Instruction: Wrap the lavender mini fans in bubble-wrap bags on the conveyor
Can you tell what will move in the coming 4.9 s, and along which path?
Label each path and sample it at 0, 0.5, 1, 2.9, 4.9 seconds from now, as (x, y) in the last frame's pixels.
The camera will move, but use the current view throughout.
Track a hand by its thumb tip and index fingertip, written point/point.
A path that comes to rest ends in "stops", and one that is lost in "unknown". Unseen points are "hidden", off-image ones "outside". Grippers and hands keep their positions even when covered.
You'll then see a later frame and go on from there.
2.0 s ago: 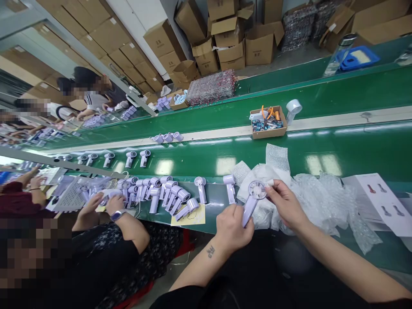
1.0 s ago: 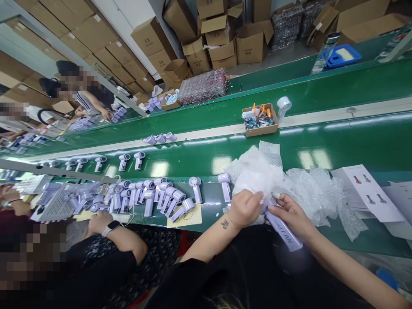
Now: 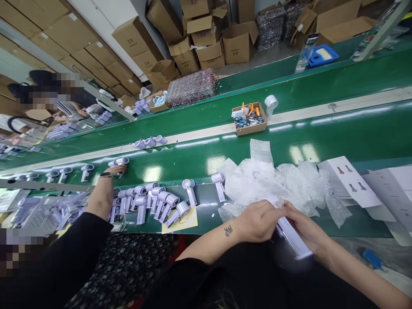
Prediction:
lavender mini fan: (289, 232) (287, 225) (301, 228) (328, 135) hidden
bubble-wrap bag: (265, 196) (281, 202) (305, 229) (333, 134) hidden
left hand: (273, 215)/(283, 210) (273, 206)/(275, 200) (292, 248)/(293, 206) (327, 122)/(317, 120) (199, 190)/(193, 192)
right hand: (280, 206)/(283, 205) (293, 210)/(298, 213) (322, 235)/(330, 237) (326, 136)/(326, 134) (298, 206)/(304, 207)

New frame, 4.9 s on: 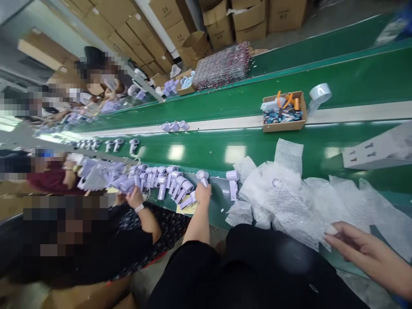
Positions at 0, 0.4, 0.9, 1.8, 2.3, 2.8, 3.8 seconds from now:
lavender mini fan: (203, 179) (352, 214) (328, 225) (285, 245) (281, 245) (287, 249) (367, 288)
bubble-wrap bag: hidden hidden hidden (250, 210) (256, 210) (260, 207) (339, 255)
left hand: (211, 185)/(205, 185) (344, 224)/(335, 213) (386, 198)/(395, 206) (257, 216)/(261, 216) (259, 240)/(263, 229) (254, 227)/(258, 223) (359, 287)/(372, 286)
right hand: (325, 243)/(334, 246) (380, 223)/(352, 215) unknown

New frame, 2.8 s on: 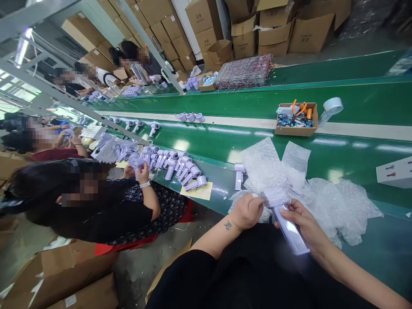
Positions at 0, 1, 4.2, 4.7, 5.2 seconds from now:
lavender mini fan: (287, 223) (360, 260) hidden hidden hidden
lavender mini fan: hidden hidden (233, 188) (284, 184) (343, 209)
bubble-wrap bag: (268, 187) (334, 224) hidden hidden hidden
left hand: (260, 203)/(264, 200) (347, 243)/(358, 244) (239, 196)/(231, 196) (282, 192)/(280, 197) (302, 144)/(297, 141)
right hand: (280, 210)/(282, 200) (344, 224)/(349, 232) unknown

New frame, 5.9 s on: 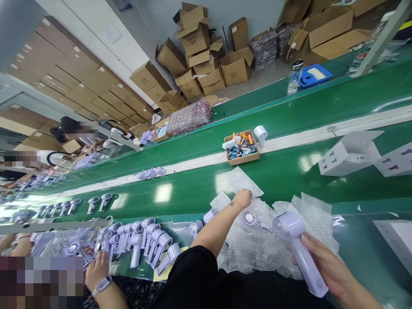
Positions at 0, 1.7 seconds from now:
lavender mini fan: (299, 247) outside
bubble-wrap bag: (243, 183) outside
left hand: (253, 199)/(254, 199) outside
right hand: (297, 237)/(293, 229) outside

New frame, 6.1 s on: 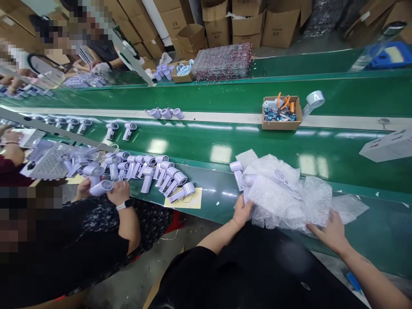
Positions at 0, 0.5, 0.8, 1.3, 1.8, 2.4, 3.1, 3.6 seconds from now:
lavender mini fan: (248, 189) (245, 184) (294, 207) (300, 251) (320, 254) (339, 265) outside outside
bubble-wrap bag: hidden hidden (243, 210) (256, 210) (274, 203) (302, 214) outside outside
left hand: (251, 201)/(249, 198) (258, 206)/(255, 202) (242, 219)/(246, 212) (256, 219)/(256, 222) (286, 232)/(288, 226) (316, 258)/(323, 252) outside outside
right hand: (308, 221)/(321, 207) (319, 214)/(315, 198) (289, 206)/(283, 201) (309, 253)/(281, 218) (317, 250)/(298, 224) (332, 243)/(322, 225) unknown

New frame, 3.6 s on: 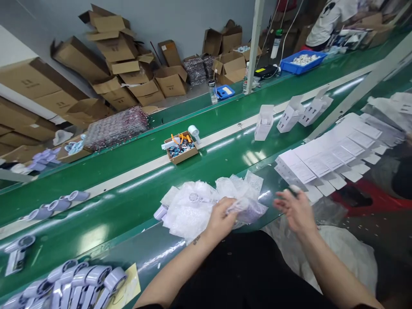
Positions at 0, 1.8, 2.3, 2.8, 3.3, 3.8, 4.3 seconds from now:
lavender mini fan: (161, 213) (161, 213) (161, 213) (165, 218) (188, 212) (220, 208) (234, 213)
bubble-wrap bag: hidden hidden hidden (231, 199) (218, 202) (211, 199) (205, 217)
white fan packaging box: (293, 173) (255, 161) (219, 143) stops
left hand: (241, 208)/(243, 206) (251, 193)/(249, 186) unknown

